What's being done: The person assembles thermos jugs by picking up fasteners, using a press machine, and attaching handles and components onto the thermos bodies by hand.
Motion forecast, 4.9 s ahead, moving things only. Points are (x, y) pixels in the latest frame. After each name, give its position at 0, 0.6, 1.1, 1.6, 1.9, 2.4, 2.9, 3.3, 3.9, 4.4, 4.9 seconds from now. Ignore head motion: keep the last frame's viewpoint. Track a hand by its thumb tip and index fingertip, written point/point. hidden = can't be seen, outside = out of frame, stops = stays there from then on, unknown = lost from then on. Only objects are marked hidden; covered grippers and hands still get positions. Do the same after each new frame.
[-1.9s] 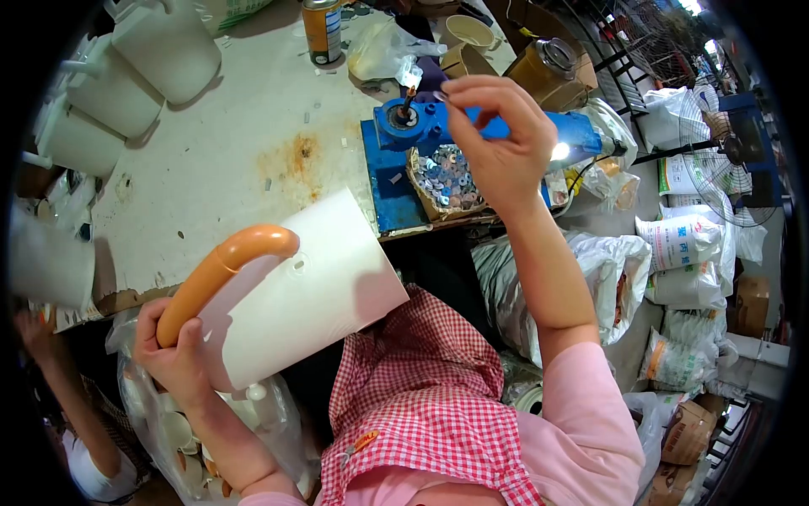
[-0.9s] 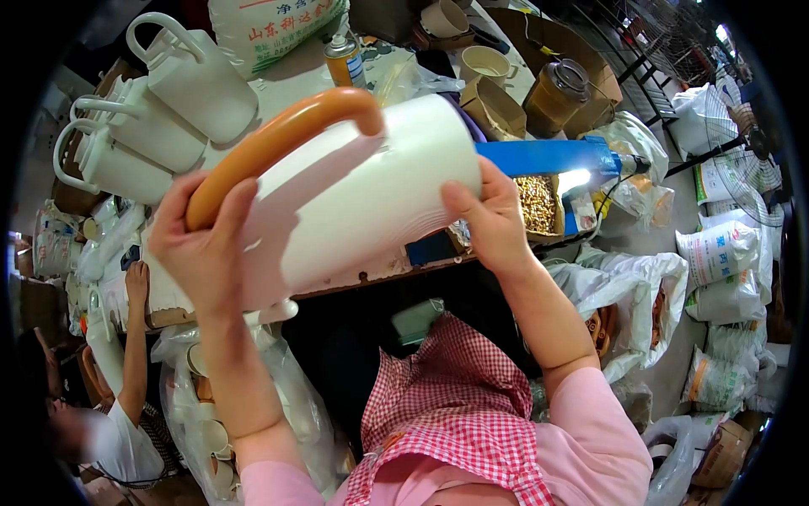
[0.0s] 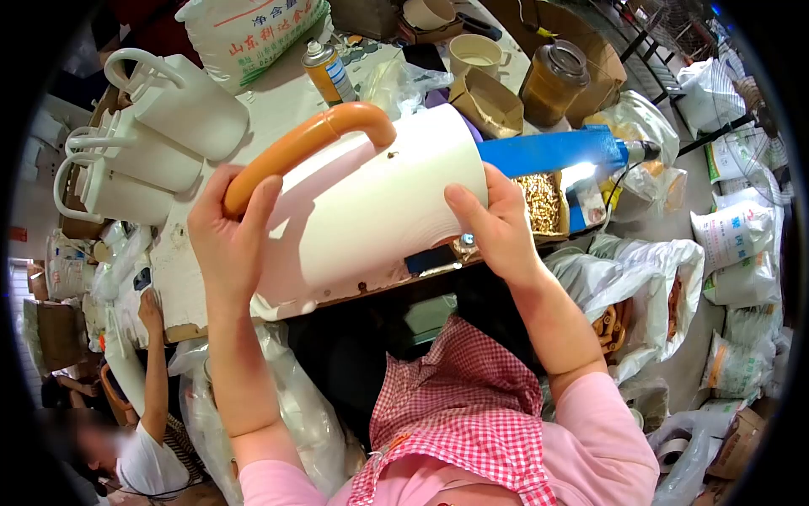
white thermos body with orange handle: (364, 209) (376, 209) (378, 207) (373, 208) (371, 212) (302, 217) (407, 345) (508, 389) (493, 393) (488, 397) (463, 401)
white threaded thermos base: hidden hidden hidden hidden hidden hidden hidden hidden (579, 314) (564, 325) (549, 309)
left hand: (274, 175)/(257, 177) (375, 123)/(357, 126) (388, 146)/(365, 146) (393, 155)/(365, 148) (387, 154)/(360, 148) (298, 151)/(289, 155) (413, 393)/(402, 374) (480, 423)/(483, 400) (453, 434)/(451, 404) (458, 434)/(452, 407) (465, 437)/(457, 413)
right hand: (452, 186)/(439, 167) (459, 177)/(440, 170) (456, 178)/(441, 167) (455, 177)/(440, 171) (448, 177)/(435, 171) (564, 270)/(576, 243) (614, 410)/(608, 413) (546, 394)/(552, 391) (596, 387)/(629, 344) (565, 394)/(575, 342) (544, 356)/(551, 324)

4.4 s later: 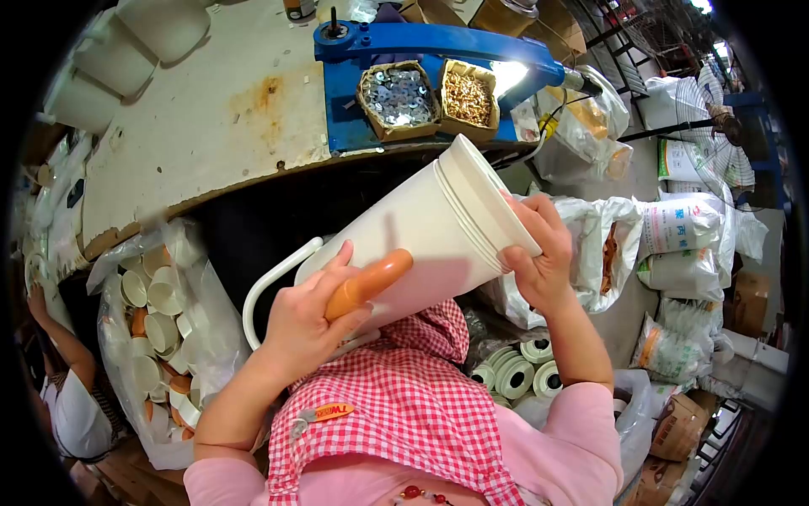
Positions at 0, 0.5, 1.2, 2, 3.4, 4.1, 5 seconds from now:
white thermos body with orange handle: (402, 253) (375, 254) (238, 244) (57, 210) stops
white thermos body: (164, 22) (164, 22) (164, 22) (164, 22) (344, 250) (334, 293) (349, 281)
white threaded thermos base: (490, 202) (473, 186) (390, 152) hidden (102, 208) stops
left hand: (366, 311)/(359, 270) (377, 325)/(366, 285) (163, 315)/(131, 271) (98, 106)/(91, 78) (161, 318)/(133, 292) (219, 280)/(211, 255) (221, 285)/(210, 255)
right hand: (496, 253)/(504, 195) (468, 204)/(474, 177) (514, 127)/(459, 122) (392, 204)/(383, 222) (410, 241)/(404, 231) (466, 82)/(469, 77) (471, 87)/(478, 88)

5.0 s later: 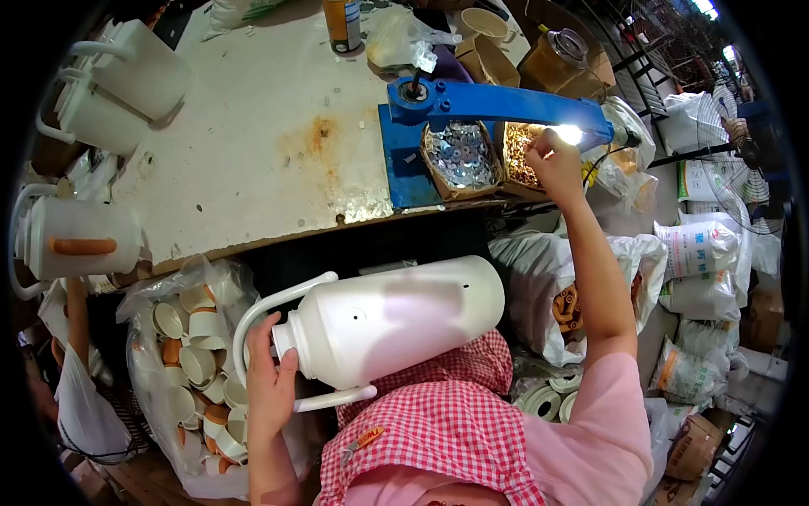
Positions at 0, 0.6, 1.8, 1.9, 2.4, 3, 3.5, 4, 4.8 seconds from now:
white thermos body: (394, 323) (395, 325) (399, 328) (399, 328) (398, 326) (398, 322) (299, 283) (339, 130) (450, 129)
small silver washer: hidden hidden hidden hidden (453, 148) (418, 67) (419, 70) hidden hidden
small brass rivet: (527, 152) (526, 147) (421, 67) (421, 67) (421, 67) hidden hidden hidden hidden
left hand: (293, 350)/(276, 318) (292, 347)/(275, 315) (290, 345)/(277, 314) (291, 342)/(278, 312) (290, 338)/(280, 309) (289, 336)/(281, 310) (165, 352)/(167, 327) (173, 141)/(181, 120) (317, 81)/(330, 74)
right hand: (530, 148)/(536, 149) (528, 147)/(525, 142) (469, 137)/(462, 132) (464, 164)/(459, 159) (459, 156)/(456, 149) (435, 72)/(432, 67) (427, 222)/(415, 200) (487, 83)/(492, 62) (578, 119)/(578, 99)

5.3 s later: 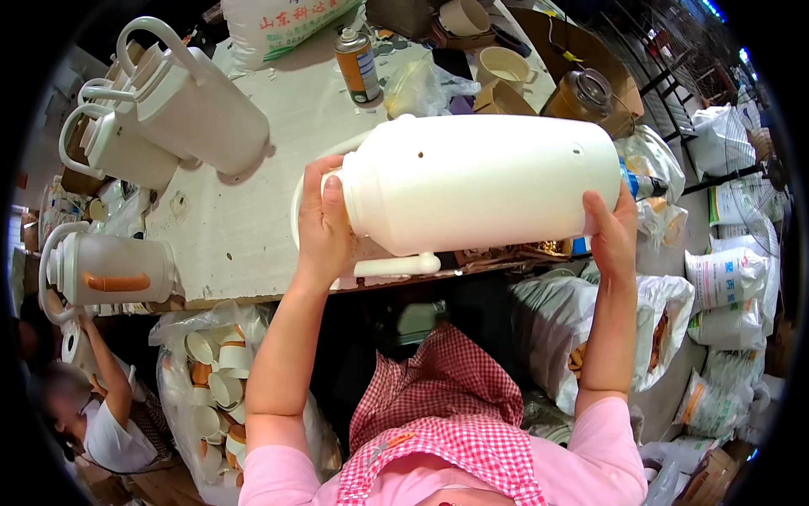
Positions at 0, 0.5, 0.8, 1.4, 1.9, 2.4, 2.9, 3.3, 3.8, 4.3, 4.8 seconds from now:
white thermos body: (478, 181) (498, 182) (472, 164) (482, 173) (492, 186) (456, 216) (464, 212) (459, 225) (462, 229) (468, 230) (462, 226)
curved orange handle: hidden hidden hidden (629, 362) (594, 274) (536, 192) (524, 169) (506, 170) (498, 168) (450, 147) (436, 134)
left hand: (332, 173)/(346, 157) (427, 156)/(421, 116) (412, 145)/(406, 109) (416, 147)/(409, 113) (451, 182)/(423, 130) (457, 198)/(420, 139) (439, 179)/(410, 136) stops
right hand: (588, 185)/(590, 161) (672, 294)/(664, 285) (576, 342)/(576, 342) (606, 354)/(616, 353) (594, 294)/(595, 283) (488, 98)/(471, 108) (422, 117)/(444, 137) (421, 111)/(442, 134) (423, 108)/(450, 134) (406, 149)/(444, 130) (402, 158)/(444, 129)

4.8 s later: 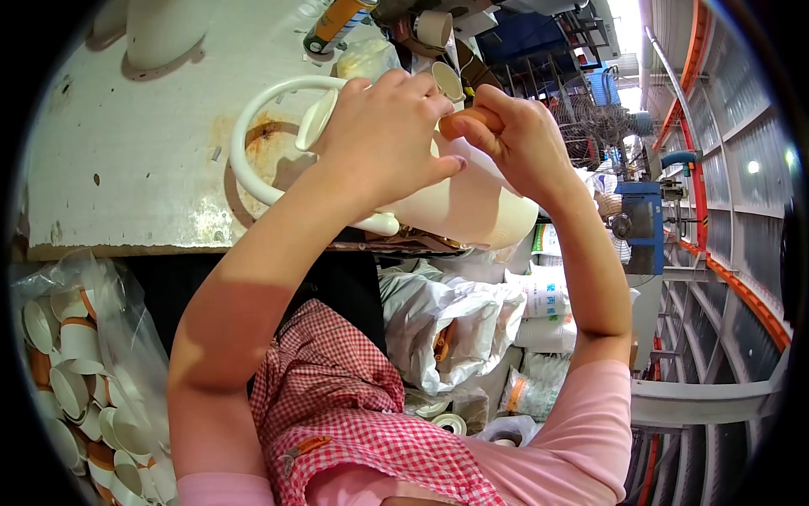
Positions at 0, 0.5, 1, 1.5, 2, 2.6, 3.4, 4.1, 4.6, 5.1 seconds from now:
white thermos body: (461, 200) (473, 195) (484, 190) (269, 166) (246, 225) (255, 236) (251, 237) (263, 239) (255, 226) (426, 149)
curved orange handle: (487, 124) (492, 117) (530, 129) outside (149, 133) (164, 148) (156, 146) (168, 161) (161, 136) (410, 39)
small silver washer: hidden hidden hidden hidden hidden hidden (390, 189) (465, 128) (456, 130) hidden
left hand: (443, 157)/(437, 108) (448, 158)/(448, 114) (524, 136)/(500, 110) outside/(161, 2) (93, 190)/(84, 192) (103, 209)/(92, 204) (95, 217)/(87, 206) (111, 228)/(95, 214) (98, 196)/(88, 190) (375, 41)/(338, 9)
right hand: (450, 125)/(482, 122) (494, 124)/(514, 113) (539, 191)/(519, 182) (452, 219)/(452, 218) (469, 214)/(471, 210) (446, 128)/(438, 120) (396, 198)/(396, 191) (465, 142)/(476, 137) (462, 151)/(472, 149) (471, 182)/(447, 152)

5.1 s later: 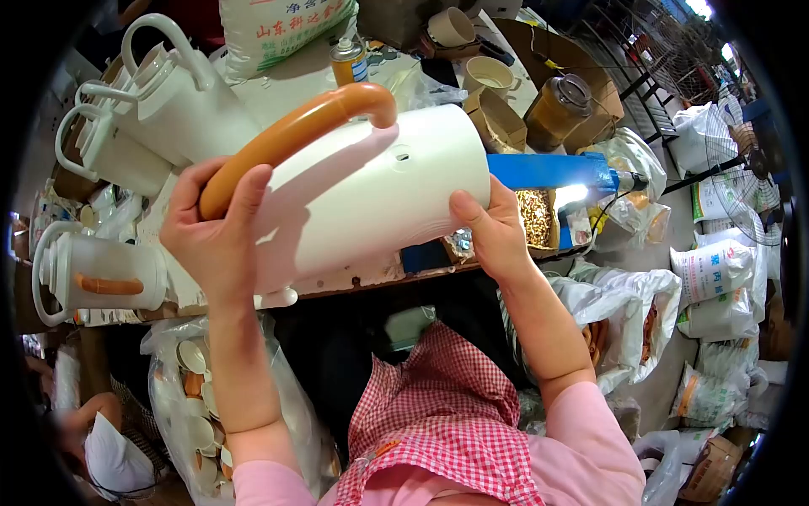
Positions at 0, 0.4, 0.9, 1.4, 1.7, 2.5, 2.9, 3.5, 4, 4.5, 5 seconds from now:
white thermos body: (367, 196) (390, 179) (396, 207) (408, 216) (414, 218) (420, 213) (413, 222) (449, 379) (466, 429) (477, 415) (465, 400)
curved orange handle: (291, 133) (321, 116) (361, 110) (393, 121) (394, 123) (406, 132) (317, 139) (357, 429) (439, 416) (448, 428) (430, 427)
left hand: (257, 167)/(231, 165) (289, 143)/(263, 140) (360, 116)/(328, 110) (430, 132)/(408, 132) (426, 138)/(405, 133) (432, 146)/(400, 136) (361, 122)/(354, 112) (396, 416)/(385, 391) (460, 434)/(450, 404) (455, 444)/(461, 413) (433, 444)/(426, 420)
right hand: (453, 195)/(435, 171) (470, 183)/(452, 163) (466, 177)/(443, 173) (471, 168)/(443, 165) (471, 172)/(447, 164) (471, 171)/(448, 168) (512, 214)/(505, 195) (519, 373)/(528, 364) (539, 337)/(550, 313) (550, 393)/(568, 336) (550, 403)/(569, 346)

